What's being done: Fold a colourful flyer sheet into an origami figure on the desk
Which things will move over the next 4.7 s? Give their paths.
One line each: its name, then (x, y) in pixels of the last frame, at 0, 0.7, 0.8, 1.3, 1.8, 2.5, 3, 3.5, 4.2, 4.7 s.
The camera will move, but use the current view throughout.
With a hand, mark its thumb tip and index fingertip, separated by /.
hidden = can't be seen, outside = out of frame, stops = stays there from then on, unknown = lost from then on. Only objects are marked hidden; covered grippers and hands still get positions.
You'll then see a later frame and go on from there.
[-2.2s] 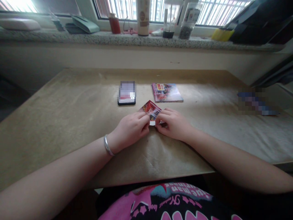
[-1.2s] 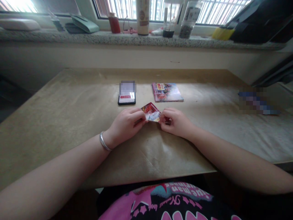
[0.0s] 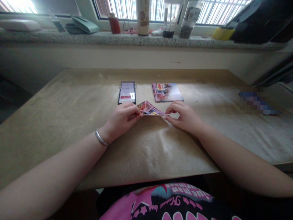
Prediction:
colourful folded flyer sheet: (148, 110) (152, 112) (153, 112) (155, 113) (156, 113) (156, 113) (158, 114) (159, 117) (156, 118) (155, 118)
left hand: (141, 114)/(139, 117) (151, 123)/(147, 125) (151, 123)/(147, 125) (148, 122)/(145, 124) (144, 120)/(142, 121) (146, 123)/(151, 120) (146, 125)/(147, 123) (143, 120)/(147, 121) (147, 127)/(151, 120) (150, 134)/(153, 121)
right hand: (167, 117)/(169, 117) (159, 122)/(160, 126) (160, 123)/(160, 126) (165, 123)/(165, 127) (168, 122)/(169, 125) (164, 125)/(163, 126) (175, 112)/(163, 109) (176, 108)/(164, 104) (169, 117)/(165, 117) (164, 127)/(161, 128)

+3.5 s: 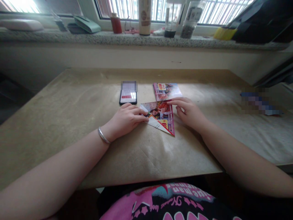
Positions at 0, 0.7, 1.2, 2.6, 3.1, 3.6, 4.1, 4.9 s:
colourful folded flyer sheet: (160, 117) (157, 118) (156, 118) (164, 118) (162, 118) (163, 118) (170, 120) (167, 119)
left hand: (145, 120)/(148, 121) (149, 127)/(152, 120) (152, 134)/(154, 121) (147, 129)/(155, 121) (147, 129)/(155, 123) (147, 127)/(155, 123) (148, 131)/(157, 123) (153, 131)/(158, 124)
right hand: (177, 108)/(166, 104) (170, 117)/(167, 117) (165, 127)/(162, 127) (167, 119)/(172, 121) (165, 118)/(169, 120) (168, 120)/(172, 121) (174, 120)/(178, 121) (169, 120)/(174, 121)

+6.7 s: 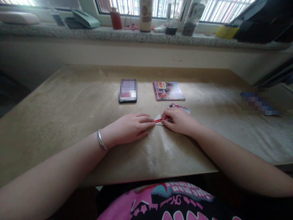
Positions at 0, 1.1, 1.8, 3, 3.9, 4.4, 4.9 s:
colourful folded flyer sheet: (162, 118) (161, 119) (160, 119) (168, 116) (171, 115) (165, 113) (164, 114)
left hand: (149, 133)/(157, 125) (148, 130)/(154, 126) (148, 128)/(153, 126) (154, 135)/(159, 124) (155, 135)/(161, 124) (152, 132)/(155, 128) (152, 133)/(159, 126)
right hand: (163, 121)/(164, 122) (161, 120)/(164, 121) (161, 120)/(164, 121) (174, 116)/(174, 118) (178, 114)/(177, 114) (170, 109)/(170, 110) (169, 111)/(169, 112)

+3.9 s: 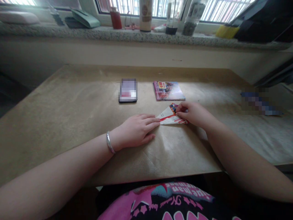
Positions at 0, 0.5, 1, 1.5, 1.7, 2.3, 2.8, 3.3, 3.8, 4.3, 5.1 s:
colourful folded flyer sheet: (171, 116) (165, 114) (165, 114) (165, 113) (163, 112) stops
left hand: (155, 135)/(161, 124) (153, 132)/(155, 128) (153, 133)/(159, 126) (154, 135)/(161, 125) (154, 135)/(161, 125) (147, 131)/(155, 129) (147, 130)/(151, 130) (149, 130)/(151, 130) (148, 130)/(151, 130) (150, 142)/(152, 131) (149, 137)/(155, 129)
right hand: (178, 114)/(178, 115) (171, 110)/(170, 110) (169, 111)/(169, 112) (169, 110)/(168, 111) (164, 119)/(164, 119) (165, 123)/(160, 126) (163, 126)/(157, 127) (160, 129)/(153, 127) (164, 125)/(160, 126) (165, 123)/(161, 124) (171, 119)/(167, 122)

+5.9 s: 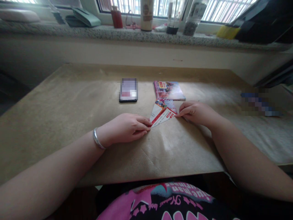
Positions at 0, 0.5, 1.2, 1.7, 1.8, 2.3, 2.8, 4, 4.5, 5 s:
colourful folded flyer sheet: (162, 112) (162, 113) (162, 113) (160, 112) (160, 113) (158, 117) (159, 116) (170, 111) (160, 115) (158, 115)
left hand: (146, 132)/(151, 133) (144, 132)/(148, 137) (145, 126)/(149, 126) (153, 128)/(150, 123) (154, 128)/(150, 123) (154, 121)/(152, 123) (150, 118)/(148, 121) (140, 112)/(138, 113) (150, 120)/(148, 121) (153, 122)/(147, 124)
right hand: (181, 114)/(176, 117) (184, 113)/(178, 117) (176, 116)/(170, 112) (166, 117)/(165, 118) (165, 119)/(165, 120) (157, 123)/(157, 122) (164, 119)/(163, 122) (176, 112)/(177, 114) (165, 119)/(165, 121) (164, 120)/(163, 123)

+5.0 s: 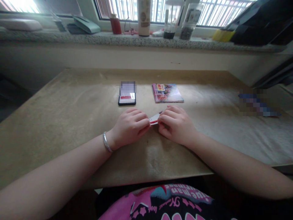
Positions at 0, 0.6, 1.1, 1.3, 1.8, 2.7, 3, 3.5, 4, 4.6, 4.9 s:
colourful folded flyer sheet: (156, 119) (159, 118) (158, 118) (157, 118) (156, 125) (154, 128) (154, 131) (156, 130) (152, 123) stops
left hand: (151, 125)/(146, 127) (148, 124)/(143, 126) (146, 125)/(140, 128) (144, 125)/(138, 128) (150, 135)/(151, 134) (145, 133)/(155, 123) (145, 140)/(153, 125) (145, 134)/(151, 115) (136, 118)/(136, 122) (144, 127)/(144, 126) (147, 129)/(150, 123)
right hand: (161, 123)/(161, 126) (171, 121)/(171, 124) (177, 119)/(177, 120) (178, 116)/(178, 116) (167, 121)/(164, 119) (165, 124)/(165, 124) (166, 123)/(165, 125) (171, 119)/(165, 123) (174, 117)/(165, 120) (170, 122)/(163, 123) (162, 129)/(153, 122)

